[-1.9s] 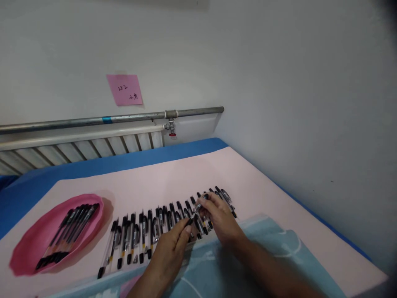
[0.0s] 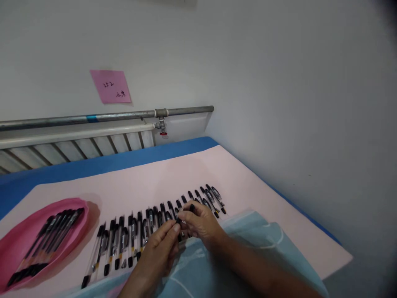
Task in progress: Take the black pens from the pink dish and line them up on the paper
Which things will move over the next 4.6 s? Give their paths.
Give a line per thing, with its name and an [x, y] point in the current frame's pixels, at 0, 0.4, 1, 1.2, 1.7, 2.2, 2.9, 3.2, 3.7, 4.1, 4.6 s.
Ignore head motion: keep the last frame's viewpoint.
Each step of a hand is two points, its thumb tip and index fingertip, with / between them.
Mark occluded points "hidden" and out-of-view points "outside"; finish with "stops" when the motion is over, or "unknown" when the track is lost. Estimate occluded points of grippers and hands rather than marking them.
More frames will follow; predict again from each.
black pen with clear barrel: [178, 222] [179, 223] [177, 221] [178, 221] [177, 222] [180, 226] [170, 246] [177, 248] [178, 254] [215, 199] [228, 198]
thin pen ink refill: hidden hidden hidden hidden [184, 207] [186, 211] [188, 239] [184, 244] [182, 253] hidden hidden
clear and black pen cap: [190, 209] [190, 209] [189, 208] [189, 207] [198, 196] [196, 198] [186, 206] [184, 211] [182, 215] [221, 179] [226, 181]
left hand: [182, 221]/[182, 230] [183, 222]/[181, 233] [182, 221]/[178, 234] [182, 222]/[178, 235] [176, 223]/[184, 233] [180, 226]/[185, 239] [179, 221]/[183, 227] [179, 221]/[185, 229] [184, 228]/[187, 241] [185, 228]/[191, 231] [185, 230]/[192, 232]
right hand: [180, 211]/[182, 212] [180, 212]/[182, 213] [179, 213]/[178, 213] [179, 213]/[181, 214] [190, 200]/[190, 201] [194, 198]/[197, 201] [180, 212]/[184, 214] [177, 215]/[180, 218] [176, 222]/[185, 224] [216, 181]/[221, 185] [221, 184]/[224, 187]

